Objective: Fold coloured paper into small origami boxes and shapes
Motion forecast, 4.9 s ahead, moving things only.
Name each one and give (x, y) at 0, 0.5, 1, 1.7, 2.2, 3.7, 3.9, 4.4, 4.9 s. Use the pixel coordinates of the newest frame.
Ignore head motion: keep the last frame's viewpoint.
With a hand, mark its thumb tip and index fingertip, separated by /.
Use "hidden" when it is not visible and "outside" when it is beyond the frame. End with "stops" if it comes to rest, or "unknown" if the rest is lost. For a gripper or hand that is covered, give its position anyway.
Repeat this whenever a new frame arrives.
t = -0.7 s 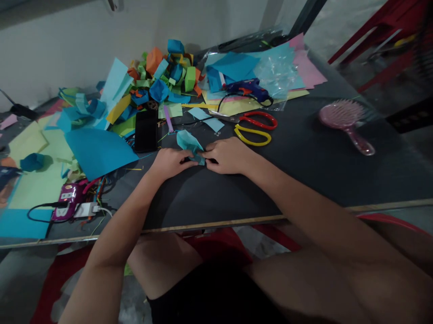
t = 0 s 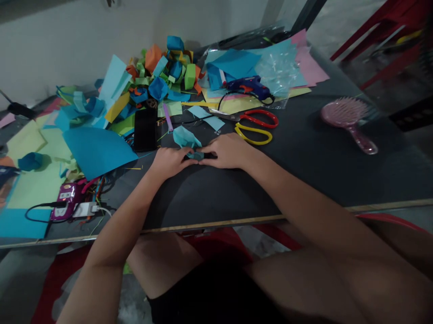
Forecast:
light blue origami paper: (188, 141) (187, 141) (187, 139) (196, 142) (194, 141) (199, 151) (196, 147) (190, 138) (195, 150)
left hand: (196, 162)/(189, 152) (195, 161)/(188, 153) (192, 158)/(189, 156) (191, 146)/(189, 154) (196, 153)/(188, 158) (202, 165)/(201, 160) (198, 160)/(198, 156) (187, 150)/(190, 155) (182, 151)/(191, 157)
right hand: (200, 162)/(196, 152) (197, 157)/(196, 150) (200, 162)/(195, 150) (196, 157)/(199, 154) (197, 158)/(202, 158) (207, 151)/(205, 153) (208, 148)/(204, 150) (207, 144)/(197, 146) (205, 150)/(196, 154)

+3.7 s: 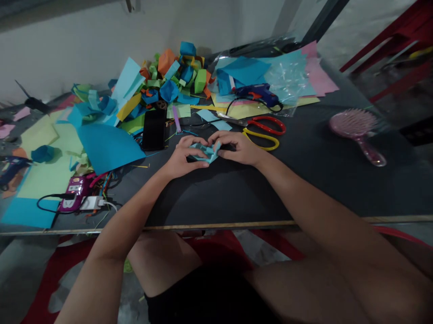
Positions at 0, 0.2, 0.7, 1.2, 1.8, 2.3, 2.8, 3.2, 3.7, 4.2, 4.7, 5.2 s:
light blue origami paper: (206, 152) (204, 148) (199, 139) (202, 151) (201, 147) (202, 147) (203, 146) (202, 145) (200, 147) (197, 145) stops
left hand: (208, 166)/(207, 161) (205, 161)/(205, 157) (195, 151)/(197, 155) (189, 152)/(197, 158) (190, 156)/(196, 161) (192, 162)/(196, 159) (194, 161)/(203, 159) (191, 148)/(199, 134) (198, 151)/(202, 140) (194, 152)/(192, 148) (197, 155)/(195, 146) (194, 154)/(196, 147)
right hand: (215, 153)/(213, 154) (216, 150)/(212, 152) (214, 145)/(204, 148) (212, 152)/(203, 155) (218, 154)/(211, 162) (218, 157)/(210, 161) (219, 156)/(211, 160) (215, 150)/(202, 147) (205, 156)/(198, 155) (201, 148)/(203, 127) (198, 155)/(204, 128) (199, 155)/(197, 133)

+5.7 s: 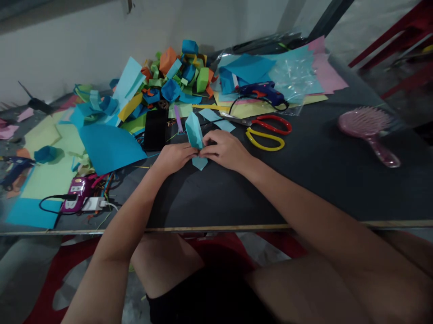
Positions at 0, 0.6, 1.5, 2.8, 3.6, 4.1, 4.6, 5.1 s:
light blue origami paper: (196, 139) (191, 136) (191, 139) (198, 137) (218, 143) (209, 138) (199, 135) (195, 135)
left hand: (195, 155)/(196, 155) (198, 156)/(194, 156) (200, 155)/(202, 150) (193, 165)/(202, 156) (196, 170)/(201, 162) (191, 158)/(196, 155) (194, 162)/(193, 160) (189, 159)/(195, 157)
right hand: (200, 152)/(200, 158) (204, 151)/(204, 155) (203, 144)/(202, 148) (209, 148)/(205, 154) (217, 158)/(211, 155) (210, 155)/(207, 157) (205, 151)/(202, 154) (210, 152)/(201, 150)

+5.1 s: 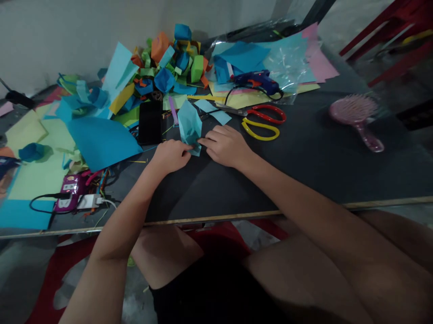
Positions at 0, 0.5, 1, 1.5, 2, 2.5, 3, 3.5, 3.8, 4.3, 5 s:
light blue origami paper: (190, 127) (195, 125) (186, 132) (190, 135) (188, 132) (183, 128) (193, 133) (195, 134) (192, 133) stops
left hand: (186, 152)/(191, 150) (186, 148)/(188, 142) (180, 149)/(184, 148) (188, 152)/(185, 148) (190, 154)/(185, 148) (189, 143)/(184, 152) (191, 138)/(181, 152) (194, 136)/(183, 154) (195, 138)/(185, 151) (190, 139)/(183, 153) (192, 142)/(181, 155)
right hand: (206, 144)/(196, 142) (202, 149)/(199, 149) (203, 147)/(197, 147) (199, 154)/(197, 146) (192, 147)/(196, 144) (205, 149)/(197, 143) (200, 144)/(205, 144) (201, 150)/(204, 150) (200, 149)/(202, 148) (197, 154)/(198, 136) (200, 151)/(198, 132)

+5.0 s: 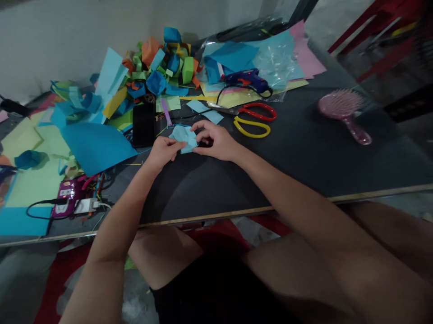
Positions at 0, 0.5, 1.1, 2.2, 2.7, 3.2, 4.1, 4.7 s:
light blue origami paper: (184, 138) (185, 135) (188, 133) (188, 143) (190, 145) (189, 144) (192, 146) (191, 134)
left hand: (186, 143)/(175, 157) (182, 143)/(180, 145) (188, 147)/(189, 148) (193, 157)/(190, 153) (193, 156)/(192, 154) (195, 156)/(192, 153) (194, 159)/(191, 156) (193, 150)/(191, 152)
right hand: (193, 152)/(191, 133) (192, 150)/(190, 147) (191, 148)/(192, 146) (192, 149)/(193, 154) (194, 150)/(195, 154) (195, 151)/(195, 154) (197, 155)/(196, 150) (197, 148)/(196, 147)

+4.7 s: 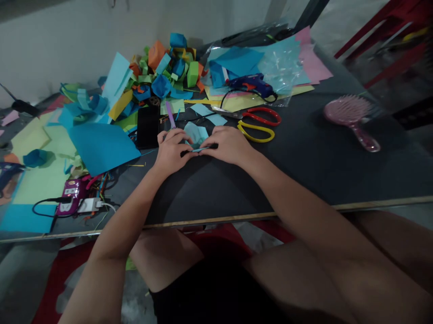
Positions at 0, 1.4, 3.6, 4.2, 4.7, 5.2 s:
light blue origami paper: (195, 137) (193, 136) (200, 141) (205, 156) (202, 163) (203, 161)
left hand: (197, 153)/(194, 154) (194, 152)/(191, 155) (190, 156)/(193, 156) (187, 147)/(194, 147) (186, 160)/(195, 164) (182, 145)/(191, 146)

